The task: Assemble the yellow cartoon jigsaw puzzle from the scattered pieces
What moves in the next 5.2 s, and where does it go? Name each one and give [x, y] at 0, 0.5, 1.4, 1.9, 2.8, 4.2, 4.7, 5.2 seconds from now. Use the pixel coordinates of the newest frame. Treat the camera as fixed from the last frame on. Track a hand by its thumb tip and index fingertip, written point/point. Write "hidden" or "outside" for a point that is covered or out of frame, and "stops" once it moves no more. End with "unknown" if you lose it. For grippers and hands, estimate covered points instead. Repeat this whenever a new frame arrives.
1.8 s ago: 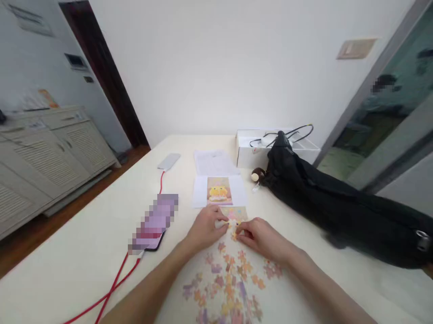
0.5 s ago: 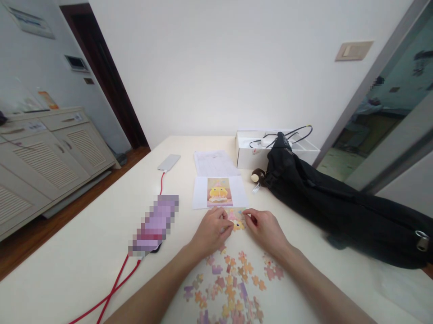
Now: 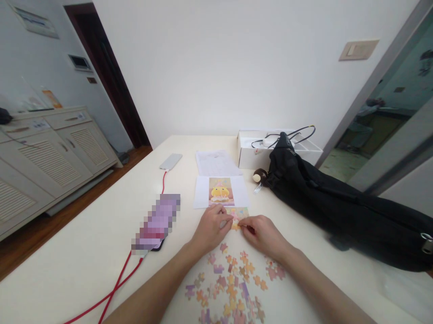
yellow-orange jigsaw piece: [237, 226] [238, 226] hidden hidden hidden [246, 232] [242, 227] [248, 240]
left hand: [230, 220]/[232, 224] [227, 223]/[233, 221] [222, 217]/[233, 214] [225, 221]/[235, 220] [218, 214]/[225, 210] [223, 217]/[229, 214] [237, 225]/[237, 230] [225, 207]/[228, 213]
right hand: [245, 227]/[242, 236] [249, 220]/[242, 221] [252, 215]/[243, 214] [252, 215]/[243, 214] [250, 218]/[240, 213] [253, 236]/[247, 232] [246, 231]/[244, 229] [251, 242]/[247, 238]

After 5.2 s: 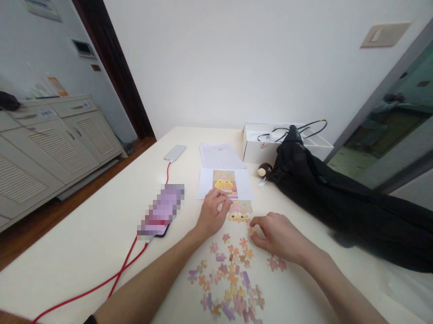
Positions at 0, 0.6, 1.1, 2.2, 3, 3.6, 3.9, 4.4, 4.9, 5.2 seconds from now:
yellow jigsaw piece: hidden hidden [229, 276] [244, 215] [238, 214] stops
left hand: [230, 199]/[232, 205] [227, 196]/[230, 201] [227, 197]/[230, 202] [241, 212]/[241, 217] [227, 205]/[233, 205] [230, 211]/[235, 208] [229, 212]/[234, 210] [230, 211]/[236, 215] [232, 214]/[234, 219] [234, 214]/[233, 217]
right hand: [254, 234]/[250, 229] [245, 286]/[240, 300] [243, 286]/[241, 293] [246, 213]/[240, 213] [245, 210]/[241, 208] [247, 210]/[241, 211] [244, 214]/[238, 214] [248, 215]/[236, 214] [246, 217]/[240, 219] [245, 215]/[238, 218]

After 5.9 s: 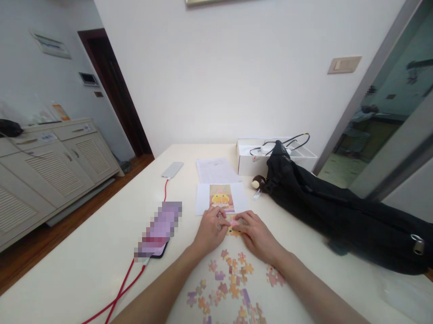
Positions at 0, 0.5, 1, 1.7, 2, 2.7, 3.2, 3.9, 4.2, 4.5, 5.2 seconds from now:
left hand: [225, 223]/[233, 227] [225, 225]/[231, 229] [224, 227]/[235, 229] [226, 229]/[232, 226] [225, 226]/[232, 225] [218, 215]/[224, 212] [220, 216]/[226, 213] [209, 219]/[214, 206] [212, 218]/[215, 205] [214, 220]/[218, 207] [218, 222]/[219, 211]
right hand: [243, 231]/[230, 230] [245, 226]/[231, 226] [248, 226]/[237, 230] [255, 219]/[247, 218] [253, 221]/[250, 225] [255, 205]/[261, 218] [253, 203]/[262, 214] [256, 205]/[258, 216] [257, 207]/[259, 218] [256, 209]/[259, 219] [252, 211]/[256, 222]

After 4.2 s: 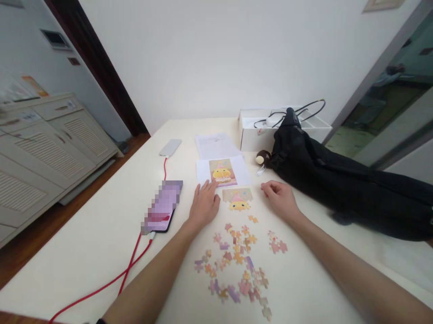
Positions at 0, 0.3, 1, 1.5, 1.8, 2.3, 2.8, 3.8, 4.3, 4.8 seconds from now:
left hand: [215, 195]/[217, 183] [217, 197]/[221, 185] [221, 199]/[221, 188] [222, 198]/[220, 187] [223, 199]/[221, 188] [224, 198]/[222, 187] [225, 200]/[225, 190] [232, 207]/[227, 189] stops
right hand: [262, 184]/[264, 194] [261, 185]/[263, 195] [256, 187]/[260, 197] [254, 188]/[256, 197] [255, 187]/[255, 196] [254, 187]/[255, 195] [257, 193]/[255, 190] [250, 200]/[248, 187] [248, 206]/[247, 187] [248, 205]/[246, 187]

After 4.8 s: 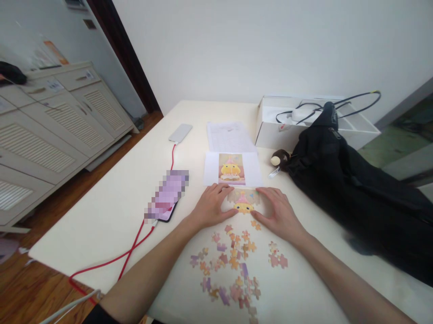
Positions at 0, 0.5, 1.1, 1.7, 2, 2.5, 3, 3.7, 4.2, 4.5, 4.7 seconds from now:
orange jigsaw piece: hidden hidden hidden hidden hidden hidden hidden hidden [242, 236] [245, 221] [245, 221]
left hand: [237, 210]/[233, 189] [233, 209]/[234, 189] [234, 209]/[235, 190] [234, 209]/[235, 190] [234, 209]/[241, 198] [227, 195]/[228, 195] [228, 192]/[221, 197] [226, 230]/[228, 224] [227, 230]/[227, 225] [226, 228]/[227, 225] [230, 229]/[232, 225]
right hand: [253, 209]/[255, 189] [254, 209]/[255, 190] [255, 209]/[254, 190] [255, 208]/[255, 190] [255, 207]/[254, 190] [255, 206]/[254, 191] [257, 203]/[255, 192] [253, 215]/[244, 213] [246, 237]/[241, 238] [250, 218]/[249, 222] [250, 220]/[246, 219]

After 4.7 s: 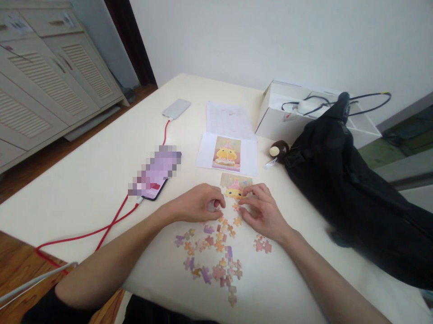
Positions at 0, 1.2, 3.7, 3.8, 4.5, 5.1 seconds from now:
left hand: [220, 214]/[223, 210] [228, 202]/[228, 204] [288, 69]/[273, 106] [244, 75]/[247, 97] unknown
right hand: [242, 206]/[238, 206] [255, 208]/[250, 207] [299, 97]/[280, 119] [217, 153]/[228, 162] [273, 134]/[278, 147] [267, 210]/[264, 214]

